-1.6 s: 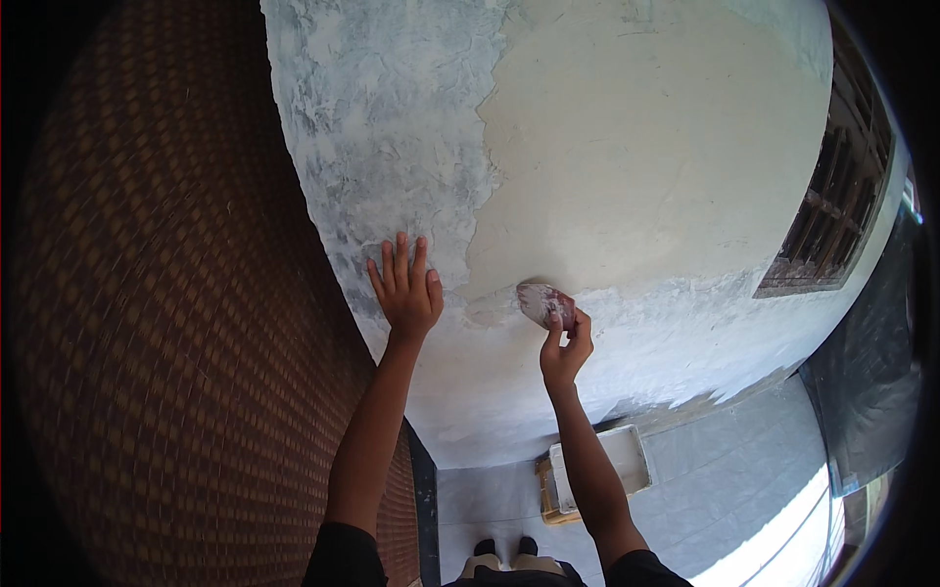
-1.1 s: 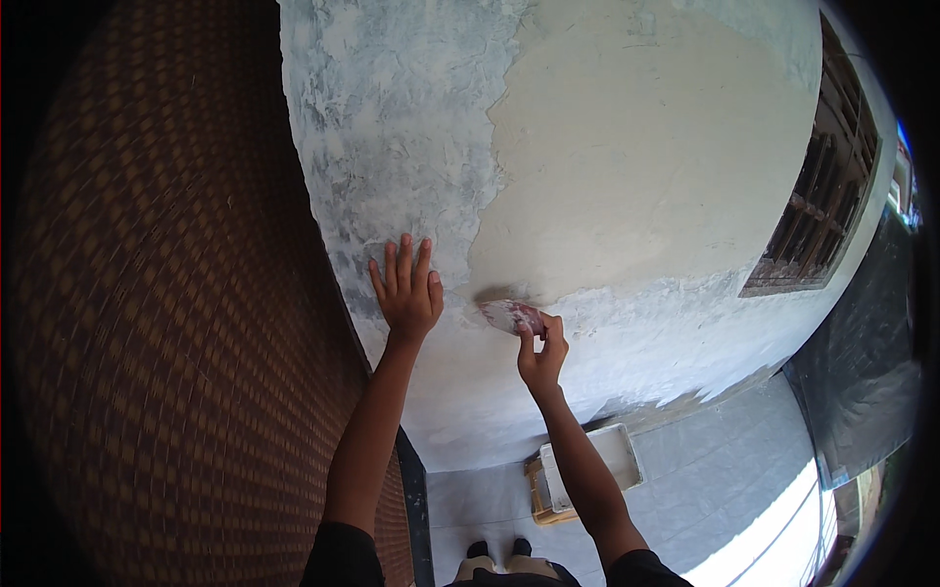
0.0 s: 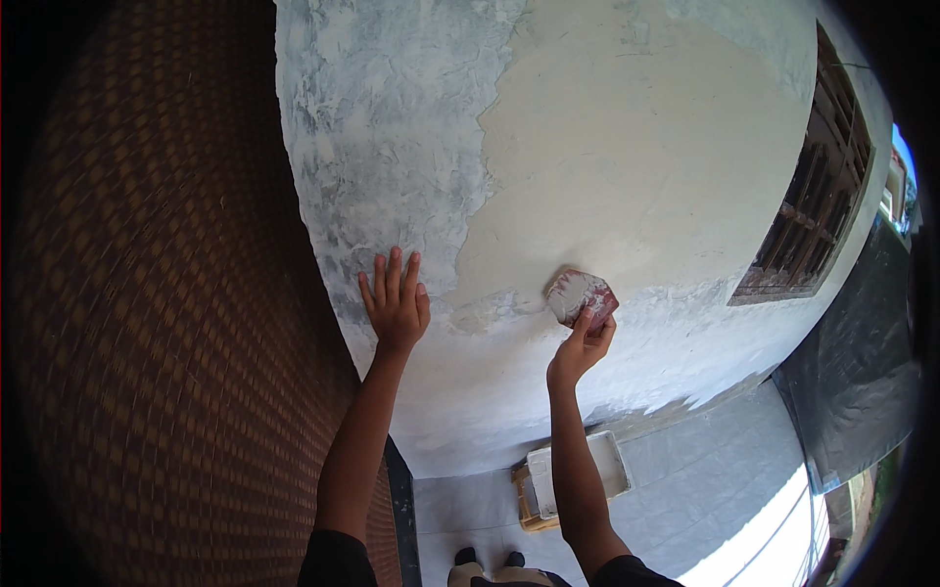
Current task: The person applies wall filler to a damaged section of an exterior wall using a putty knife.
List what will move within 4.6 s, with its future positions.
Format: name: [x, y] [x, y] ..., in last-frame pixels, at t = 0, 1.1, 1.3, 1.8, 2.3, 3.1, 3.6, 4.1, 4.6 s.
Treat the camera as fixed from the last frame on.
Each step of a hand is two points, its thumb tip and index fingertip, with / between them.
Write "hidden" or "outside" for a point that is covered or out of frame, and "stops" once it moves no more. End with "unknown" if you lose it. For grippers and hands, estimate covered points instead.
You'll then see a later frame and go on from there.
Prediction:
red putty scraper: [580, 298] [605, 368] [607, 413] [592, 477] [550, 451] [571, 510] [554, 503] [563, 500] [588, 485]
right hand: [579, 310]/[587, 304] [613, 372]/[614, 364] [618, 413]/[616, 406] [600, 475]/[598, 469] [559, 454]/[551, 450] [579, 510]/[568, 509] [560, 499]/[553, 496] [564, 494]/[558, 494] [587, 477]/[580, 481]

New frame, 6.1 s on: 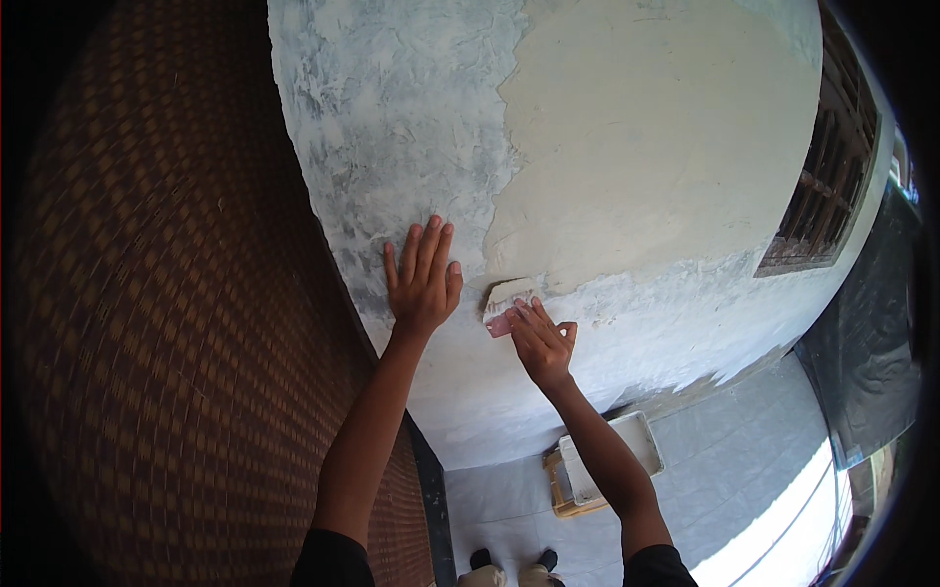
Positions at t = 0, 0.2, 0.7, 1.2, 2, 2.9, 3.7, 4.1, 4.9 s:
red putty scraper: [508, 307] [507, 307] [508, 330] [525, 358] [585, 269] [523, 301] [624, 284] [606, 293] [595, 285]
right hand: [521, 325]/[513, 313] [524, 328]/[514, 315] [524, 345]/[514, 333] [538, 377]/[527, 368] [589, 277]/[603, 268] [532, 310]/[543, 295] [620, 294]/[626, 290] [608, 300]/[615, 295] [600, 292]/[605, 286]

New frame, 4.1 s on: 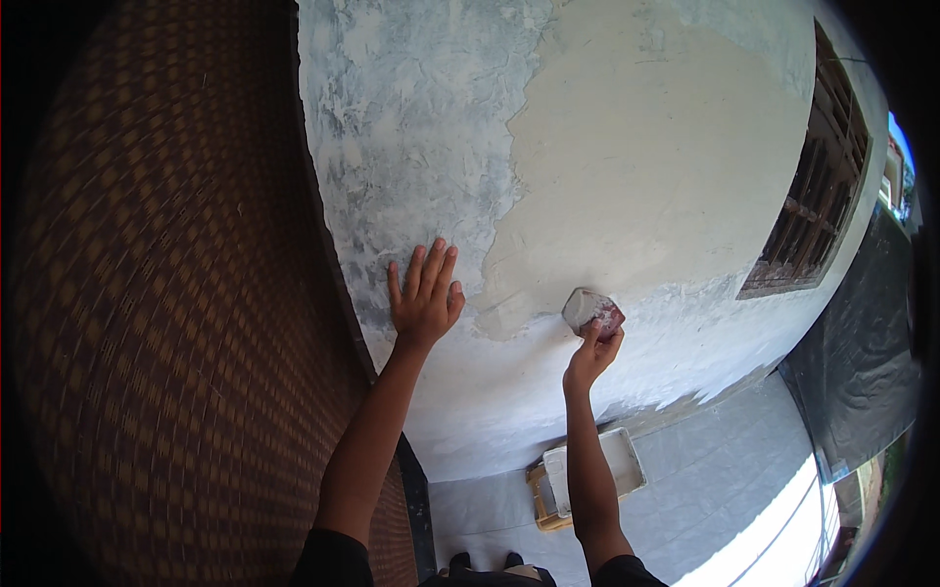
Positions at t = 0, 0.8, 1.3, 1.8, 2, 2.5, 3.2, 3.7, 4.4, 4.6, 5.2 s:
red putty scraper: [592, 314] [582, 306] [561, 312] [598, 306] [505, 321] [580, 303] [588, 288] [587, 297] [577, 290] [626, 292] [509, 328]
right hand: [593, 320]/[601, 316] [586, 313]/[592, 307] [571, 317]/[576, 312] [600, 311]/[603, 307] [517, 327]/[524, 314] [586, 309]/[594, 303] [593, 294]/[603, 288] [593, 303]/[600, 298] [580, 295]/[591, 289] [632, 297]/[639, 296] [516, 333]/[519, 320]

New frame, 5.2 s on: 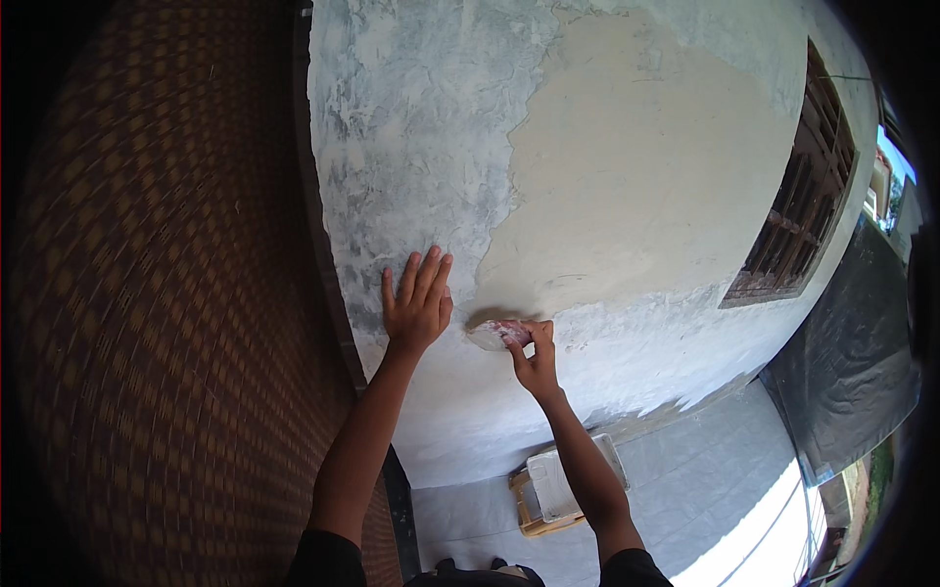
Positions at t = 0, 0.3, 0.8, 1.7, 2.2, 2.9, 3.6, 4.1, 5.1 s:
red putty scraper: [499, 335] [501, 318] [498, 327] [611, 304] [612, 295] [624, 291] [635, 284] [626, 291] [555, 290]
right hand: [506, 339]/[509, 326] [506, 325]/[512, 311] [510, 331]/[518, 317] [608, 310]/[613, 307] [618, 299]/[619, 295] [630, 297]/[630, 293] [636, 289]/[637, 286] [632, 298]/[634, 297] [563, 294]/[574, 288]

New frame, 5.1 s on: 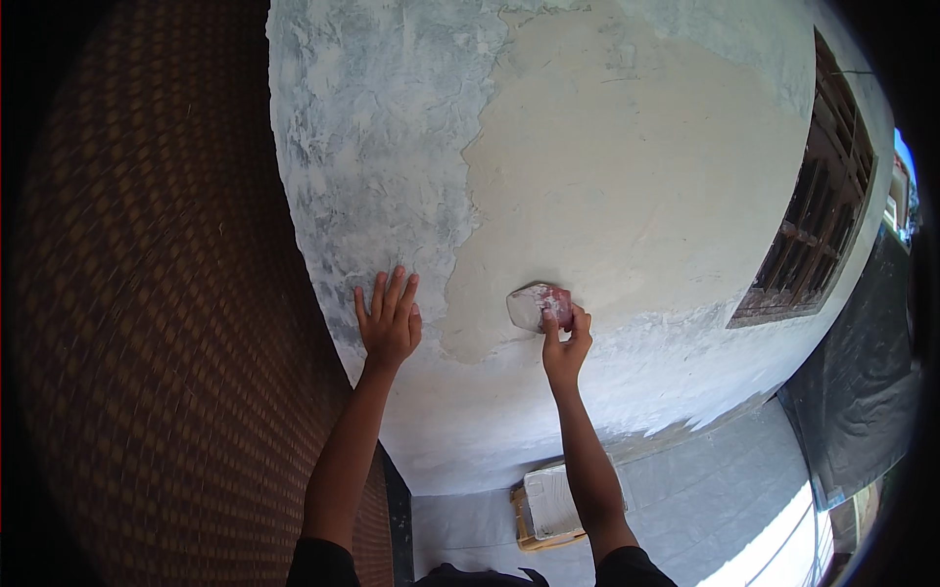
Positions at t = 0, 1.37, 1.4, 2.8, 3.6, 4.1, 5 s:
red putty scraper: [539, 308] [497, 352] [477, 361] [494, 348] [484, 331] [516, 325] [464, 353]
right hand: [548, 313]/[560, 306] [525, 352]/[531, 344] [490, 364]/[494, 355] [503, 354]/[512, 345] [491, 341]/[501, 331] [516, 336]/[530, 327] [475, 357]/[480, 346]

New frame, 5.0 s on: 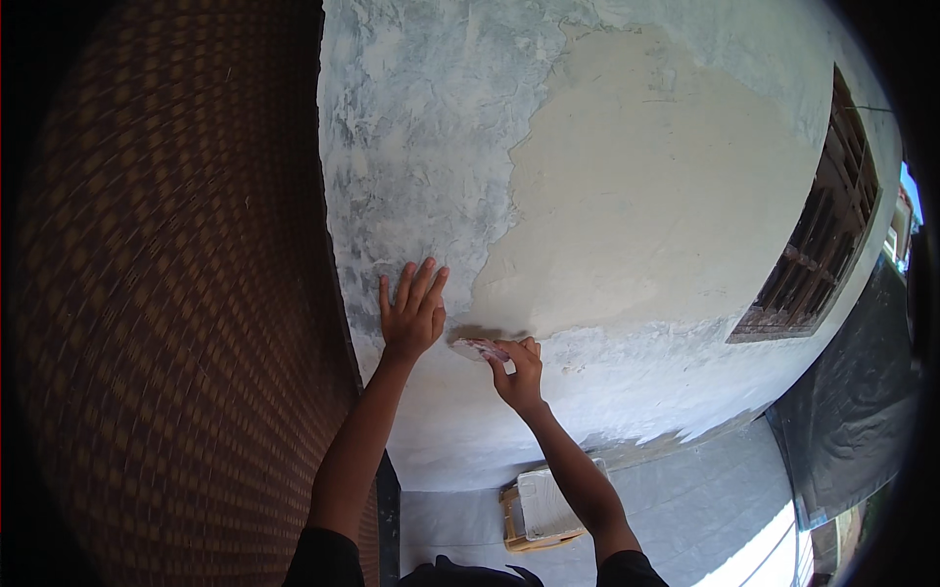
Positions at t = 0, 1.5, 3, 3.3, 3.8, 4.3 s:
red putty scraper: [480, 349] [622, 332] [629, 438] [616, 477] [586, 502] [564, 506]
left hand: [435, 299]/[444, 271] [442, 302]/[451, 273] [546, 453]/[541, 436] [539, 494]/[534, 483] [529, 537]/[521, 527] [525, 536]/[514, 526]
right hand: [490, 354]/[496, 344] [626, 341]/[630, 337] [641, 436]/[634, 438] [625, 476]/[619, 478] [592, 500]/[591, 497] [573, 509]/[569, 505]

